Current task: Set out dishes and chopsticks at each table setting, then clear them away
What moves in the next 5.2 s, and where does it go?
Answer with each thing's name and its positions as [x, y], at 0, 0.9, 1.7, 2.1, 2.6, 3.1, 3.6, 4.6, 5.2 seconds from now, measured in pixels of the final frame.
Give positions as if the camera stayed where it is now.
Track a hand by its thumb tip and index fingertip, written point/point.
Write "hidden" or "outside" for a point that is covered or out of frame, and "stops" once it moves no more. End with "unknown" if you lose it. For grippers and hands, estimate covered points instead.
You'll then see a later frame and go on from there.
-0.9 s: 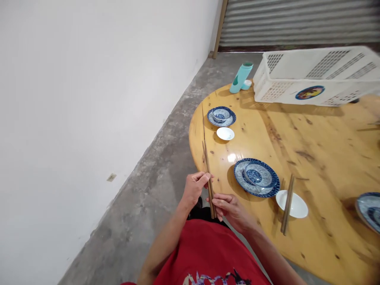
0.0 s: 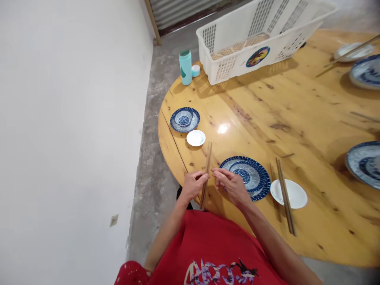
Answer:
pair of wooden chopsticks: [207, 176] [201, 136] [197, 138] [197, 137] [198, 136] [199, 137] [198, 136] stops
left hand: [208, 176]/[207, 184] [184, 145]/[184, 151] [182, 147]/[182, 152] [182, 147]/[182, 152] [182, 146]/[183, 152] [183, 146]/[184, 153] [182, 145]/[180, 154] [165, 146]/[167, 150] [166, 146]/[168, 150]
right hand: [212, 172]/[211, 176] [201, 128]/[205, 130] [202, 131]/[205, 133] [206, 131]/[207, 136] [203, 141]/[202, 142] [203, 143]/[203, 144] [208, 146]/[206, 148] [188, 167]/[188, 170] [190, 168]/[189, 171]

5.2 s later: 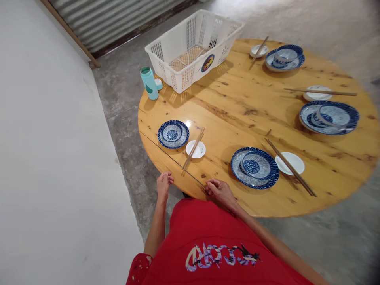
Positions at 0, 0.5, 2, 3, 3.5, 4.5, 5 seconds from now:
left hand: [169, 172]/[171, 175] [168, 173]/[171, 175] [168, 170]/[170, 172] [163, 137]/[165, 140] [164, 135]/[167, 137] stops
right hand: [208, 184]/[206, 187] [209, 183]/[206, 185] [209, 182]/[207, 185] [213, 184]/[210, 187] [222, 186]/[218, 189] [227, 185]/[223, 189] [226, 186]/[223, 190]

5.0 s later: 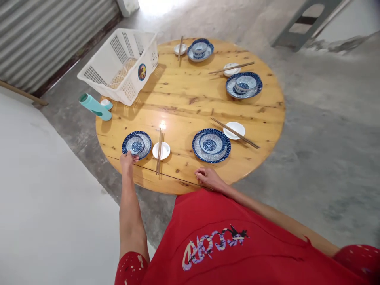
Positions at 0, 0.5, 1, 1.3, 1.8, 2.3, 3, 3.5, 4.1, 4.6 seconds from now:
small blue patterned plate: [135, 144] [138, 135] [200, 138] [210, 141] [210, 141] [211, 142] [211, 142] [237, 127] [257, 70] [251, 76]
left hand: [130, 152]/[134, 153] [133, 145]/[136, 145] [188, 143]/[191, 146] [200, 144]/[202, 147] [201, 144]/[197, 139] [202, 145]/[203, 146] [199, 144]/[199, 147] [225, 130]/[224, 134] [245, 76]/[245, 81] [243, 82]/[238, 85]
right hand: [197, 175]/[196, 179] [203, 165]/[201, 168] [217, 151]/[215, 153] [224, 142]/[223, 141] [220, 144]/[219, 137] [219, 145]/[220, 151] [218, 144]/[215, 146] [245, 132]/[245, 135] [269, 69]/[263, 75] [259, 74]/[254, 79]

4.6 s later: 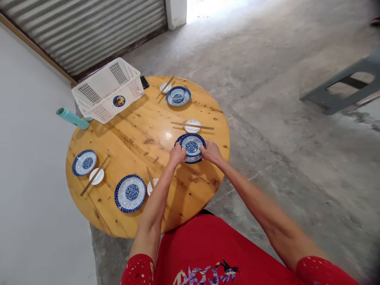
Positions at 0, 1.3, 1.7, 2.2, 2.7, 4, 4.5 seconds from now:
small blue patterned plate: [192, 146] [188, 147] [196, 149] [263, 121] [255, 95] [177, 95] [177, 97]
left hand: [182, 149]/[183, 148] [186, 148]/[183, 147] [191, 150]/[188, 148] [259, 123]/[250, 123] [253, 95]/[246, 100] [174, 100]/[171, 103] [175, 97]/[173, 106]
right hand: [201, 148]/[200, 149] [196, 149]/[193, 148] [204, 153]/[202, 156] [271, 121]/[268, 124] [262, 94]/[261, 98] [182, 89]/[179, 92] [179, 94]/[180, 95]

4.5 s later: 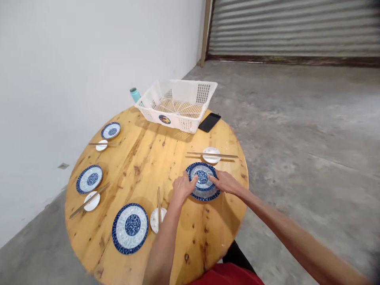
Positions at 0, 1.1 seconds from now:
small blue patterned plate: [202, 177] [273, 198]
right hand: [208, 177]/[210, 179] [282, 195]/[276, 195]

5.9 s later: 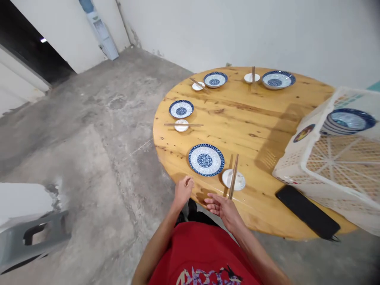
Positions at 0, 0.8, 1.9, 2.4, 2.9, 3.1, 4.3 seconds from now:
large blue patterned plate: [206, 160] [205, 159] hidden [195, 129] [176, 98] [178, 99] [182, 105]
left hand: [192, 181]/[195, 182] [170, 155]/[172, 159] [148, 124]/[151, 128] [160, 109]/[162, 113] [174, 101]/[169, 102] [177, 102]/[173, 103] [181, 104]/[180, 105]
right hand: [209, 194]/[210, 196] [205, 170]/[205, 173] unknown

